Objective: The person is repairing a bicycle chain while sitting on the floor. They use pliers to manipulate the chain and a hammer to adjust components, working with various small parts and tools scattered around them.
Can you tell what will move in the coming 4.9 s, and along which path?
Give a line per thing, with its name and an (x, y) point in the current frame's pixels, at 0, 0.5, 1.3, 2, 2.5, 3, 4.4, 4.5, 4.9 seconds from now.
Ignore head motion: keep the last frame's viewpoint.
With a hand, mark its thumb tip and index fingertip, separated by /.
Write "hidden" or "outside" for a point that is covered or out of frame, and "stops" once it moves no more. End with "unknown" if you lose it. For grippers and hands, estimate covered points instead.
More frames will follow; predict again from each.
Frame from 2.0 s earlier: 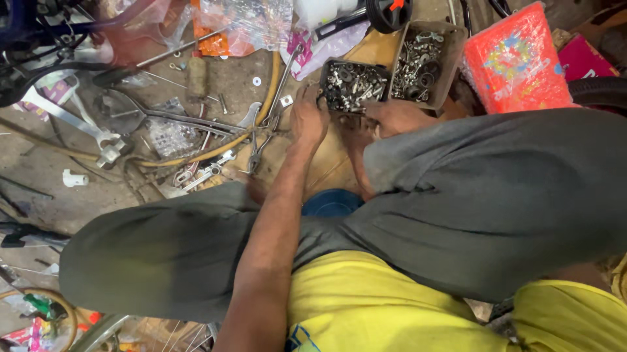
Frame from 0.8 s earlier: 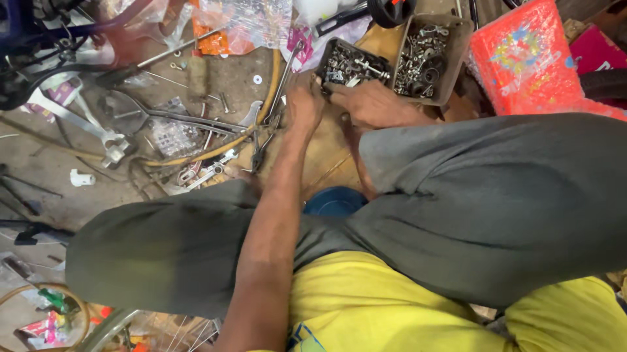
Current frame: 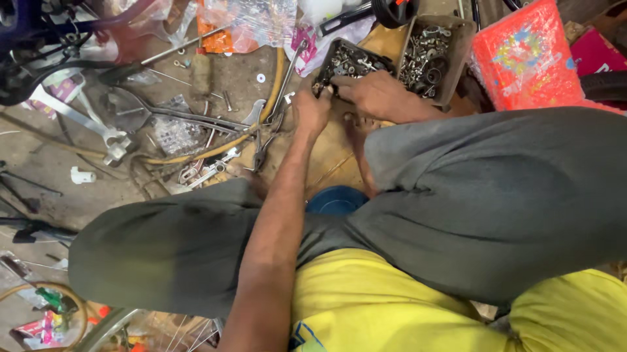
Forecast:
black tray of nuts and bolts: (355, 68) (353, 74) (354, 76) (344, 74) (353, 74) (353, 75) (343, 68) (342, 68) (338, 58)
left hand: (330, 88)/(320, 69) (328, 92)/(321, 72) (330, 92)/(322, 72) (330, 93)/(320, 75) (329, 93)/(321, 77) (329, 95)/(320, 78) (320, 82)/(313, 88) (319, 86)/(316, 91) (311, 78)/(301, 62)
right hand: (356, 100)/(348, 90) (377, 91)/(370, 82) (392, 67)/(392, 59) (353, 87)/(343, 61) (368, 108)/(354, 92) (362, 107)/(347, 82) (376, 67)/(381, 62) (377, 62)/(381, 58) (376, 53)/(384, 36)

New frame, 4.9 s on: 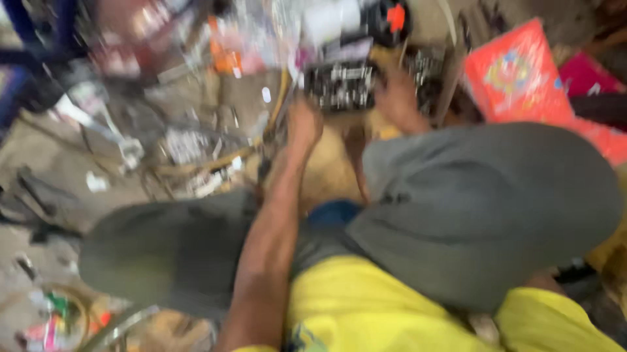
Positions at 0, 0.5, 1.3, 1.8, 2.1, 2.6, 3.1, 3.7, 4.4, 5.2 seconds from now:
left hand: (315, 102)/(306, 87) (311, 108)/(299, 89) (316, 104)/(308, 92) (317, 102)/(310, 93) (316, 103)/(309, 90) (314, 103)/(305, 89) (316, 101)/(309, 90) (319, 103)/(315, 99) (320, 103)/(315, 99) (320, 95)/(303, 83)
right hand: (376, 81)/(383, 66) (375, 92)/(379, 81) (372, 82)/(377, 75) (372, 84)/(376, 74) (373, 89)/(377, 80) (375, 93)/(381, 79) (374, 94)/(379, 82) (384, 93)/(388, 86) (363, 81)/(369, 76) (361, 74)/(356, 67)

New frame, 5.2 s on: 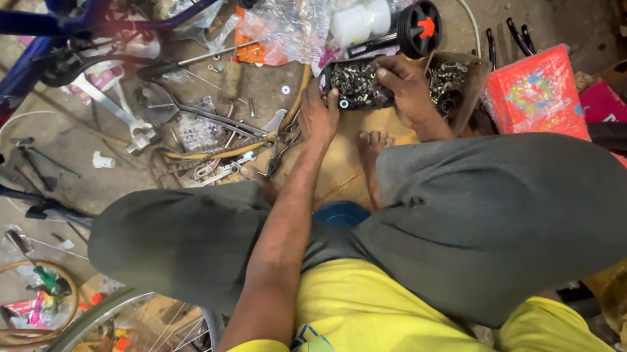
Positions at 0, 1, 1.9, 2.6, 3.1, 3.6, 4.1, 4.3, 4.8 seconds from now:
small metal nut: hidden hidden hidden hidden hidden (395, 66) (385, 64) (371, 69) (378, 64)
left hand: (334, 92)/(318, 78) (343, 88)/(338, 81) (354, 102)/(350, 97) (332, 101)/(320, 83) (335, 97)/(325, 88) (339, 101)/(325, 91) (358, 78)/(353, 67) (359, 76)/(358, 68) (361, 77)/(361, 73)
right hand: (379, 75)/(375, 68) (379, 71)/(373, 75) (375, 99)/(378, 93) (367, 127)/(357, 111) (373, 71)/(376, 68) (406, 68)/(399, 61) (393, 63)/(386, 55) (379, 69)/(372, 63) (385, 61)/(380, 59)

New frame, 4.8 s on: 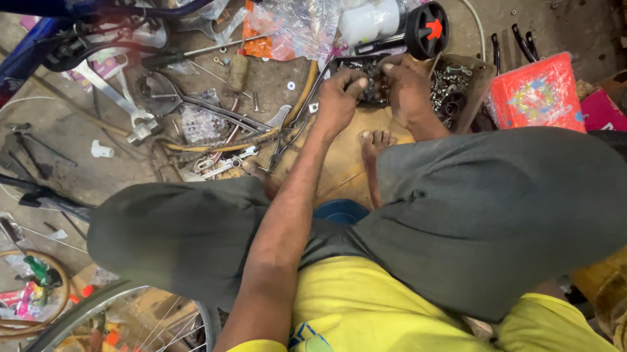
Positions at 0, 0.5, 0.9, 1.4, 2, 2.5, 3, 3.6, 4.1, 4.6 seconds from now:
small metal punch: hidden hidden hidden hidden hidden hidden hidden hidden (216, 135) (227, 116)
left hand: (363, 82)/(363, 78) (366, 81)/(368, 73) (367, 81)/(367, 68) (367, 73)/(368, 68) (342, 59)/(342, 62) (345, 104)/(347, 97) (197, 125)/(193, 121) (169, 137)/(168, 134) (221, 132)/(219, 126) (231, 122)/(229, 120)
right hand: (388, 67)/(383, 66) (386, 66)/(382, 61) (386, 75)/(382, 61) (468, 39)/(464, 24) (396, 37)/(390, 13) (296, 43)/(306, 18) unknown

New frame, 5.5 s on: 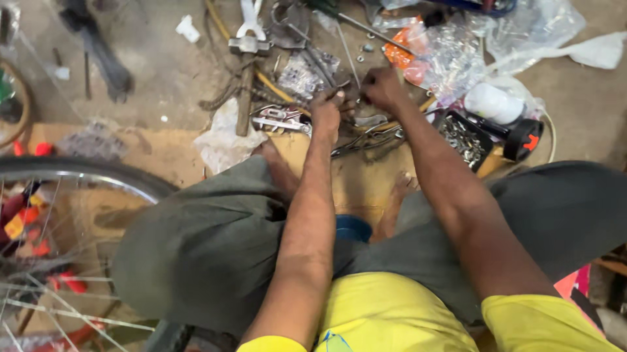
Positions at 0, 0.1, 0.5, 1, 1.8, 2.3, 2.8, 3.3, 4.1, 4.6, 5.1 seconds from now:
hammer with wooden handle: (247, 80) (247, 80) (247, 80) (247, 80) (247, 80) (247, 80) (246, 35) (406, 81) (413, 133) (415, 118) (413, 110)
bicycle chain: (225, 96) (225, 96) (225, 96) (225, 96) (269, 95) (313, 158) (360, 173) stops
small metal punch: (340, 88) (342, 84) (348, 85) (346, 82) (342, 76) hidden hidden hidden hidden hidden hidden
left hand: (343, 93)/(345, 90) (353, 93)/(354, 89) (363, 95)/(360, 91) (316, 85)/(311, 83) (236, 66)/(227, 68) (229, 92)/(220, 93) (236, 66)/(228, 63) (360, 70)/(356, 63) (368, 98)/(371, 81) (363, 99)/(367, 88) (365, 100)/(364, 90)
right hand: (363, 90)/(368, 85) (363, 96)/(369, 90) (357, 78)/(362, 75) (370, 76)/(376, 74) (338, 93)/(340, 87) (335, 89)/(337, 86) (373, 58)/(373, 59) (388, 64)/(392, 57) (402, 115)/(413, 107) (398, 112)/(408, 105) (397, 102)/(407, 87)

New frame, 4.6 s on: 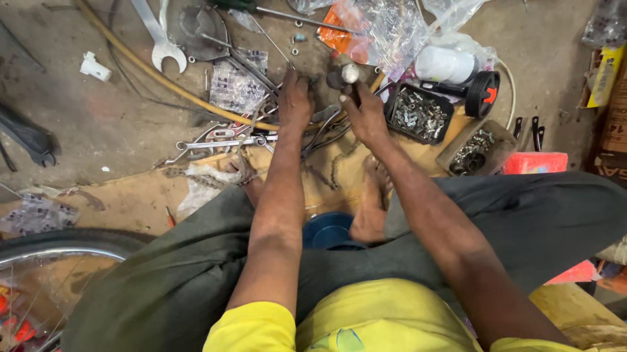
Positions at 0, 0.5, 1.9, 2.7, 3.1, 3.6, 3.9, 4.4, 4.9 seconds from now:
hammer with wooden handle: (359, 103) (353, 94) (351, 105) (342, 132) stops
beige oil can with thin spout: hidden hidden hidden (346, 69) (403, 69) (415, 104) stops
bicycle chain: (318, 176) (318, 176) (318, 176) (318, 176) (318, 176) (318, 176) (284, 175) (252, 167) (255, 178)
left hand: (306, 91)/(307, 79) (310, 91)/(305, 82) (312, 93)/(306, 82) (310, 91)/(307, 76) (245, 68)/(237, 62) (179, 97)/(184, 98) (168, 131)/(174, 132) (171, 143)/(174, 138) (185, 120)/(185, 118)
right hand: (343, 98)/(351, 87) (339, 87)/(346, 68) (337, 96)/(343, 76) (343, 75)/(355, 56) (394, 70)/(406, 57) (364, 78)/(365, 66) (306, 125)/(301, 118) (286, 143)/(283, 142) (283, 159)/(281, 153)

